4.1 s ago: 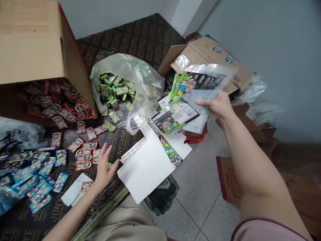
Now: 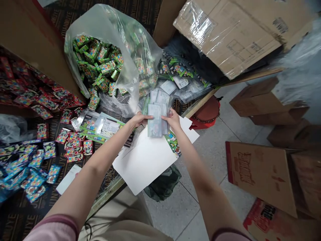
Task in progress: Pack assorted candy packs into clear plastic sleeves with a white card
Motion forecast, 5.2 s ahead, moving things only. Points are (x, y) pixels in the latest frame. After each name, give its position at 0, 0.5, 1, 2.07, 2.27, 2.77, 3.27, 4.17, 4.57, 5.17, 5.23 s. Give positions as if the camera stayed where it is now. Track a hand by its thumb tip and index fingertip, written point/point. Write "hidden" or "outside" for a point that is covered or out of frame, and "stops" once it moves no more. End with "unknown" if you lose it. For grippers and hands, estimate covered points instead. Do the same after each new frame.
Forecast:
bunch of clear plastic sleeves: (157, 119) (156, 126) (153, 117) (145, 136) (122, 136) (106, 125) (105, 121) (105, 132) stops
left hand: (154, 119)/(151, 115) (156, 126)/(152, 125) (149, 116)/(147, 120) (136, 152)/(135, 142) (115, 145)/(115, 135) (71, 155)/(70, 150) (53, 203)/(57, 194) outside outside outside outside

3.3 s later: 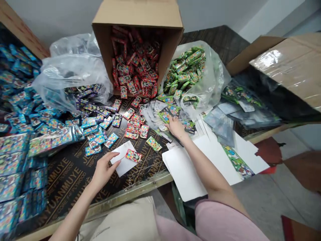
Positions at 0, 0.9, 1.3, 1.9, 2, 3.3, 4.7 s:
clear sleeve with printed card: hidden outside outside (80, 200) (85, 194) (67, 235) (53, 207)
blue candy pack: (111, 140) (111, 140) (111, 140) (111, 140) (111, 140) (111, 140) (101, 170)
bunch of clear plastic sleeves: (170, 115) (166, 124) stops
left hand: (119, 161)/(119, 156) outside/(86, 231) outside/(72, 231) (75, 201)/(74, 204) (82, 200)/(82, 198) (67, 219)/(69, 217) (81, 194)/(82, 181)
right hand: (166, 123)/(170, 116) outside/(77, 236) outside/(54, 220) (82, 210)/(85, 190) (85, 204)/(90, 186) (74, 214)/(79, 208) (88, 173)/(88, 178)

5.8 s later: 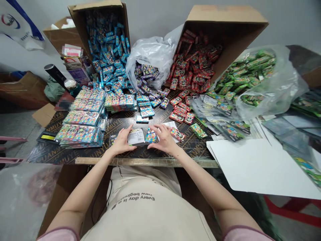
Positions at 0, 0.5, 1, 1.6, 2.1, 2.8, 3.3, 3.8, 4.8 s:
clear sleeve with printed card: (129, 138) (130, 140) (132, 139) (134, 136) (130, 140) (131, 140) (134, 140) (140, 139) (132, 143)
purple candy pack: (165, 103) (165, 103) (165, 103) (164, 102) (153, 120) (159, 121) (154, 138) (152, 137) hidden
red candy pack: (189, 118) (189, 118) (189, 118) (189, 118) (189, 118) (189, 118) (189, 118) (189, 118) (161, 142)
left hand: (135, 146)/(133, 123) (134, 148)/(135, 122) (136, 148)/(134, 121) (139, 145)/(138, 123) (145, 130)/(145, 128) (136, 150)/(135, 129) (137, 150)/(137, 126) (140, 148)/(135, 125) (158, 139)/(156, 134)
right hand: (146, 147)/(148, 127) (151, 151)/(146, 131) (149, 151)/(144, 131) (156, 111)/(161, 98) (148, 127)/(147, 109) (153, 134)/(155, 117) (153, 147)/(146, 130) (151, 148)/(150, 125) (166, 131)/(157, 138)

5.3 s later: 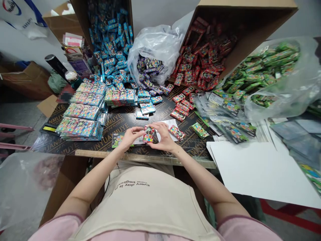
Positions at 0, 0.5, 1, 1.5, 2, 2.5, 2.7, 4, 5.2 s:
clear sleeve with printed card: (128, 139) (133, 137) (135, 136) (138, 133) (130, 135) (126, 138) (129, 135) (137, 132) (154, 141)
green candy pack: (200, 130) (200, 130) (200, 130) (200, 130) (184, 129) (144, 136) (152, 130) (154, 131) hidden
left hand: (145, 135)/(143, 129) (137, 146)/(135, 123) (138, 146)/(136, 121) (142, 142)/(134, 117) (146, 138)/(143, 127) (145, 132)/(144, 137) (138, 142)/(137, 126) (137, 143)/(137, 117) (146, 127)/(147, 124)
right hand: (149, 143)/(148, 126) (152, 145)/(150, 129) (157, 145)/(152, 126) (151, 138)/(152, 122) (185, 135)/(184, 120) (147, 144)/(146, 123) (151, 138)/(150, 123) (155, 140)/(145, 116) (156, 123)/(158, 118)

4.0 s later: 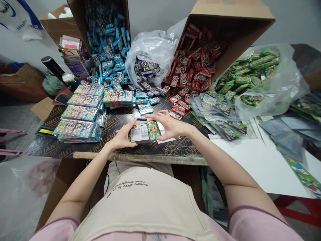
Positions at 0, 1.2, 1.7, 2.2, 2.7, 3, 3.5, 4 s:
clear sleeve with printed card: (136, 133) (152, 140) (151, 140) (152, 141) (151, 141) stops
left hand: (136, 143)/(136, 118) (145, 127)/(145, 124) (148, 125)/(145, 123) (149, 129)/(152, 130) (149, 128)/(153, 129) (149, 128)/(153, 129) (147, 130)/(148, 131) (147, 129)/(151, 128)
right hand: (154, 139)/(144, 116) (154, 123)/(157, 118) (156, 123)/(155, 124) (167, 121)/(163, 118) (171, 120)/(170, 121) (174, 120)/(173, 120) (151, 127)/(154, 127) (154, 118)/(153, 114)

